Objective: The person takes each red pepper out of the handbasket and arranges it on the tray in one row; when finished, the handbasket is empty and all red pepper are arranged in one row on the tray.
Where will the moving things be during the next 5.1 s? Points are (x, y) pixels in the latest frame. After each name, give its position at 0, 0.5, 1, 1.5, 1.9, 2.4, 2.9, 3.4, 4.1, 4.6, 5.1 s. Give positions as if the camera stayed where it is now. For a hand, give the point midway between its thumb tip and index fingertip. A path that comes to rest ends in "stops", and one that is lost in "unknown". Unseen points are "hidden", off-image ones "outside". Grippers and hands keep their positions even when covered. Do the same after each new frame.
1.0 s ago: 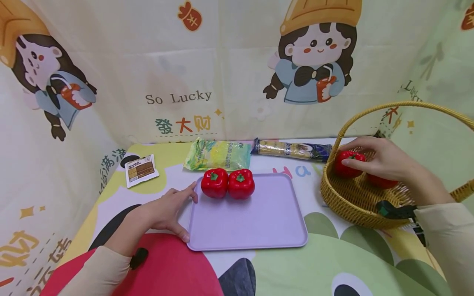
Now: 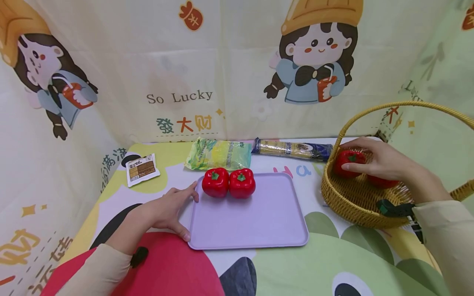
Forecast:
red bell pepper: (350, 164) (350, 164) (349, 163) (350, 163) (349, 166) (348, 169) (348, 167) (352, 164) (347, 166) (333, 167) (321, 169)
right hand: (346, 159) (344, 160) (345, 161) (344, 163) (347, 166) (345, 169) (346, 166) (347, 164) (342, 166) (330, 168) (318, 169)

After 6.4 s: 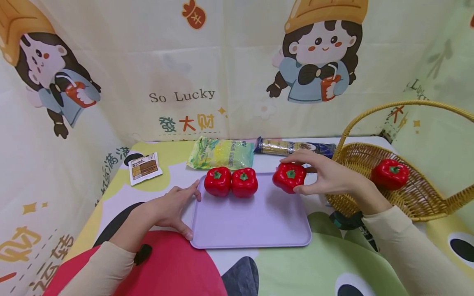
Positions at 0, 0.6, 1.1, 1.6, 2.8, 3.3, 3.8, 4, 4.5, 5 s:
red bell pepper: (290, 178) (283, 180) (276, 182) (274, 183) (270, 182) stops
right hand: (290, 178) (284, 180) (278, 180) (276, 182) (273, 179) (273, 179) (277, 178) (280, 177) (291, 174) (300, 174)

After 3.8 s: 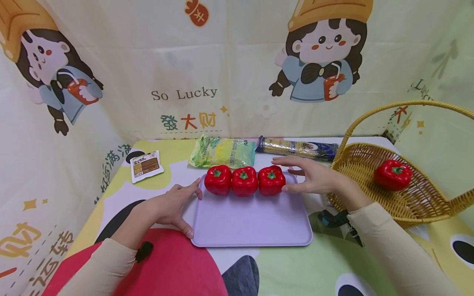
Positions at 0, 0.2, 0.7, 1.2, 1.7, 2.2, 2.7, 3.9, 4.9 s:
right hand: (278, 177) (282, 176) (292, 174) (302, 173) (310, 170) (322, 169) (339, 166) (363, 168) (378, 166)

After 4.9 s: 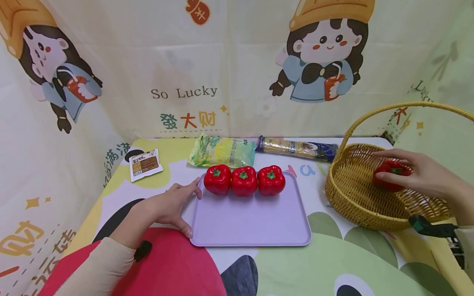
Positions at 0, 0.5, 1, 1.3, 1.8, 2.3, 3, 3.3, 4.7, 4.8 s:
red bell pepper: (392, 176) (392, 176) (389, 174) (391, 177) (390, 183) (392, 181) (381, 181) (377, 178) (352, 172) (350, 172)
right hand: (378, 167) (377, 166) (379, 171) (382, 176) (381, 182) (380, 182) (372, 176) (370, 174) (346, 172) (345, 172)

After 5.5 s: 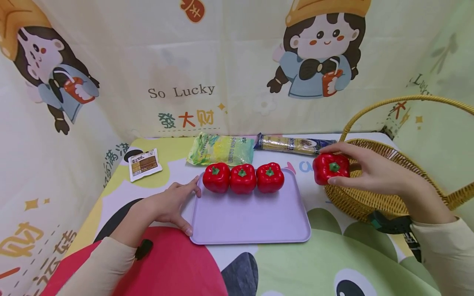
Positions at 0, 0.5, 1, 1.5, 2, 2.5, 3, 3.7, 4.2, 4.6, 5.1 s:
red bell pepper: (331, 169) (316, 176) (308, 176) (302, 181) (301, 180) (298, 180) (296, 179) (295, 180) (295, 179) (294, 177) (293, 175)
right hand: (328, 168) (313, 176) (305, 177) (301, 183) (298, 181) (296, 180) (293, 178) (293, 178) stops

